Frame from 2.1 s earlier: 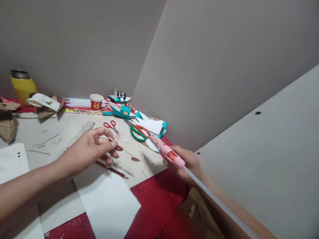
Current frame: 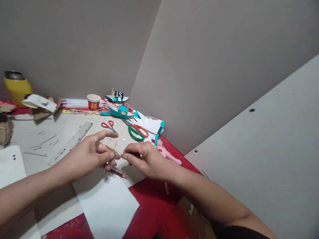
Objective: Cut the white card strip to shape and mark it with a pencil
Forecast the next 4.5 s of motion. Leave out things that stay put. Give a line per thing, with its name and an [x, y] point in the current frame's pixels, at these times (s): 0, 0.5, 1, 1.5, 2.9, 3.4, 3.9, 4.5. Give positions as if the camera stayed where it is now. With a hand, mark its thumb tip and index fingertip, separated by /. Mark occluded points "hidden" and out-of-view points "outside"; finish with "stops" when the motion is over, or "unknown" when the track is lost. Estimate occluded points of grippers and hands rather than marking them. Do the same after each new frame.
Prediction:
left hand: [121, 153]/[118, 138] [120, 153]/[114, 145] [121, 149]/[113, 148] [119, 151]/[114, 152] [119, 146]/[114, 146] [121, 149]/[115, 150] [119, 150]/[114, 153] [117, 147]/[111, 153]
right hand: [123, 155]/[124, 163] [120, 155]/[126, 161] [119, 158]/[123, 159] [112, 145]/[114, 147] [116, 157]/[118, 149] [122, 154]/[123, 159] [121, 156]/[123, 162] [115, 145]/[115, 144]

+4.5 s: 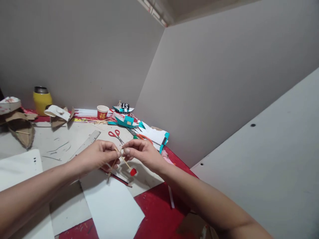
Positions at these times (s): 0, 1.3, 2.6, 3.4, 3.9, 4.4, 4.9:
crossed wooden stick oars: [121, 158] [121, 159] [121, 157] [120, 153] [121, 153] [121, 155] [115, 152]
left hand: [125, 154]/[119, 159] [126, 157]/[119, 158] [124, 157]/[120, 156] [123, 156]/[123, 155] [120, 156]/[122, 156] [123, 150]/[118, 157] [119, 146]/[114, 154]
right hand: [123, 152]/[123, 151] [122, 161]/[126, 159] [123, 156]/[125, 161] [122, 153]/[123, 153] [122, 153]/[122, 149] [119, 154]/[121, 150] [115, 148]/[118, 147]

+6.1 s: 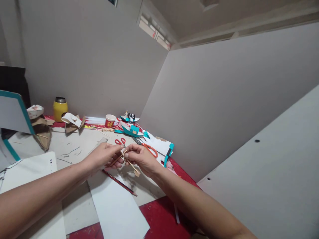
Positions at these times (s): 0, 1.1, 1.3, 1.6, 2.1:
crossed wooden stick oars: [125, 158] [128, 158] [133, 153] [139, 130] [130, 124]
left hand: [127, 146]/[126, 158] [126, 157]/[125, 154] [126, 152]/[123, 147] [120, 146]/[116, 141] [119, 153]/[118, 150]
right hand: [124, 157]/[126, 153] [126, 155]/[127, 153] [130, 146]/[132, 145] [137, 120]/[136, 121] [130, 117]/[131, 117]

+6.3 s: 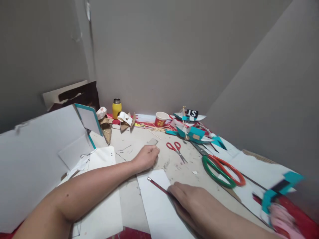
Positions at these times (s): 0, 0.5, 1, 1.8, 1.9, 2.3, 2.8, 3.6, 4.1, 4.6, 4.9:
red pencil: [166, 192] [191, 171] [247, 209] [185, 211] [184, 204] [186, 167] [176, 146] [210, 137] [211, 142] [195, 147] [184, 154]
clear plastic ruler: [152, 143] [152, 143] [154, 141] [148, 145] [149, 145] [148, 144] [149, 143] [177, 147] [199, 161] [193, 178] [184, 175]
white card strip: [160, 207] [160, 207] [160, 207] [164, 219] [165, 220] [160, 222] stops
left hand: [164, 152]/[163, 150] [165, 153]/[164, 156] [163, 146]/[154, 156] [146, 150]/[144, 145] [146, 150]/[144, 145] [144, 149]/[143, 144] [149, 141]/[148, 139] [161, 135]/[156, 144] [171, 136]/[171, 135] [158, 138]/[163, 128] [157, 147]/[155, 150]
right hand: [176, 201]/[172, 205] [200, 186]/[199, 185] [231, 212]/[233, 220] [186, 222]/[178, 221] [184, 213]/[175, 209] [177, 173]/[173, 170] [166, 149]/[166, 154] [191, 138]/[195, 145] [192, 146]/[192, 153] [176, 153]/[169, 160] [174, 170]/[172, 175]

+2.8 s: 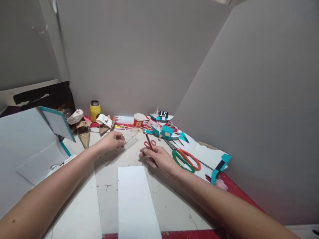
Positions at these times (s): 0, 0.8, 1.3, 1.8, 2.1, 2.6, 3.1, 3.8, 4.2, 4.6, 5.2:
red pencil: [151, 145] [173, 135] [174, 139] [162, 145] [155, 152] [173, 159] [160, 184] [158, 170] [156, 169] [148, 157] [137, 164]
clear plastic ruler: [129, 144] [151, 146] [168, 157] [163, 172] [156, 170] [163, 168] [148, 188] [159, 194] [154, 189] [135, 199] [132, 205]
left hand: [128, 143]/[127, 141] [136, 136]/[133, 145] [144, 137]/[144, 136] [133, 140]/[137, 130] [132, 148]/[131, 151] [113, 140]/[114, 149] [141, 170]/[136, 179] outside outside [125, 190]/[125, 196] outside
right hand: [142, 149]/[143, 153] [159, 137]/[163, 143] [161, 144]/[162, 150] [148, 152]/[143, 158] [146, 167]/[146, 172] [168, 175]/[159, 169] [154, 201]/[156, 206] [151, 184]/[166, 201] [145, 182]/[156, 194] [135, 171]/[138, 179] [126, 172]/[137, 195]

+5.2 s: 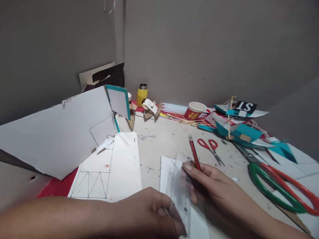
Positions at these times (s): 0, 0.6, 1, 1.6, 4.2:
red pencil: [196, 158] [183, 157] [191, 169] [181, 176] [204, 164]
clear plastic ruler: [180, 196] [160, 191] [127, 203] [84, 218] [87, 217]
left hand: [184, 234]/[184, 234] [168, 198]/[168, 187] unknown
right hand: [180, 161]/[189, 189] [170, 163]/[172, 186] [178, 178]/[179, 199] [170, 185]/[173, 200] [195, 177]/[197, 196]

